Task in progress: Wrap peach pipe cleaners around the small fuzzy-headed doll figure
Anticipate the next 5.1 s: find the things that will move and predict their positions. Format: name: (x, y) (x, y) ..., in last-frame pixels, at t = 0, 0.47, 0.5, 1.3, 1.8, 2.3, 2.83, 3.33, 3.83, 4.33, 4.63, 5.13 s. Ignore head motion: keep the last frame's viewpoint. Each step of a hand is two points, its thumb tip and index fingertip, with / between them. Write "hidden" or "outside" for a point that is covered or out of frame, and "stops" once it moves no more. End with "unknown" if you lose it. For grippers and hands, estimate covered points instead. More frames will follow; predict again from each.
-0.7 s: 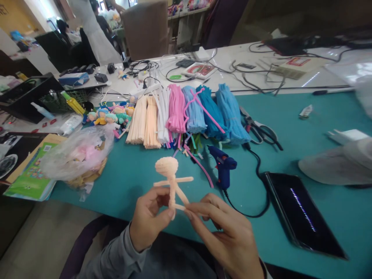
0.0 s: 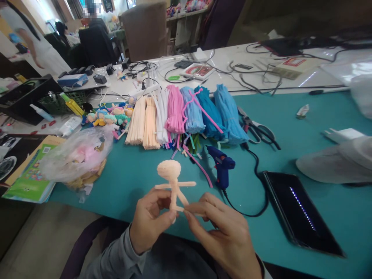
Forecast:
peach pipe cleaner doll figure: (174, 184) (172, 186) (172, 187) (163, 183) (159, 182) (110, 165) (125, 187) (141, 203) (153, 222) (165, 249) (167, 241) (164, 200)
long peach pipe cleaner: (181, 209) (181, 209) (180, 209) (245, 246) (241, 240) (174, 165) (162, 155) (172, 161) (167, 163) (155, 179) (141, 184) (136, 178)
left hand: (178, 212)/(178, 199) (175, 205)/(176, 200) (175, 204)/(176, 200) (170, 205)/(168, 198) (167, 204)/(165, 195) (119, 172)/(114, 168) (141, 187)/(130, 178) (155, 198)/(152, 200) (158, 218)/(158, 214) (171, 223)/(170, 225) (172, 228)/(171, 223) (171, 207)/(167, 203)
right hand: (188, 206)/(186, 216) (188, 205)/(185, 214) (188, 205)/(184, 213) (182, 207)/(178, 210) (184, 205)/(176, 200) (212, 190)/(210, 180) (165, 200)/(159, 202) (166, 204)/(159, 205) (171, 213)/(164, 216) (176, 220)/(170, 224) (178, 218)/(172, 223) (177, 207)/(174, 215)

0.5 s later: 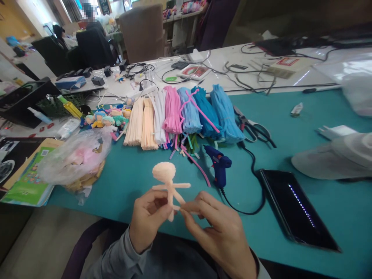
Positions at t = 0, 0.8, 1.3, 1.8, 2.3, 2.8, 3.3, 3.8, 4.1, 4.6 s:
peach pipe cleaner doll figure: (170, 187) (160, 183) (156, 182) (108, 166) (123, 187) (139, 203) (151, 222) (163, 248) (165, 240) (162, 200)
long peach pipe cleaner: (178, 208) (241, 243) (237, 237) (172, 165) (159, 155) (169, 161) (164, 163) (153, 179) (138, 184) (134, 178)
left hand: (173, 204)/(174, 199) (168, 204)/(166, 198) (165, 204)/(163, 195) (117, 173)/(112, 169) (139, 188)/(128, 179) (153, 198)/(150, 200) (156, 218)/(156, 214) (169, 223)/(167, 224) (170, 228)/(168, 222) (169, 206)/(165, 203)
right hand: (185, 204)/(182, 213) (180, 206)/(176, 209) (182, 204)/(174, 200) (208, 188)/(206, 179) (162, 200)/(156, 202) (164, 204)/(157, 205) (169, 212)/(162, 215) (174, 219)/(168, 223) (176, 217)/(169, 222) (175, 207)/(172, 214)

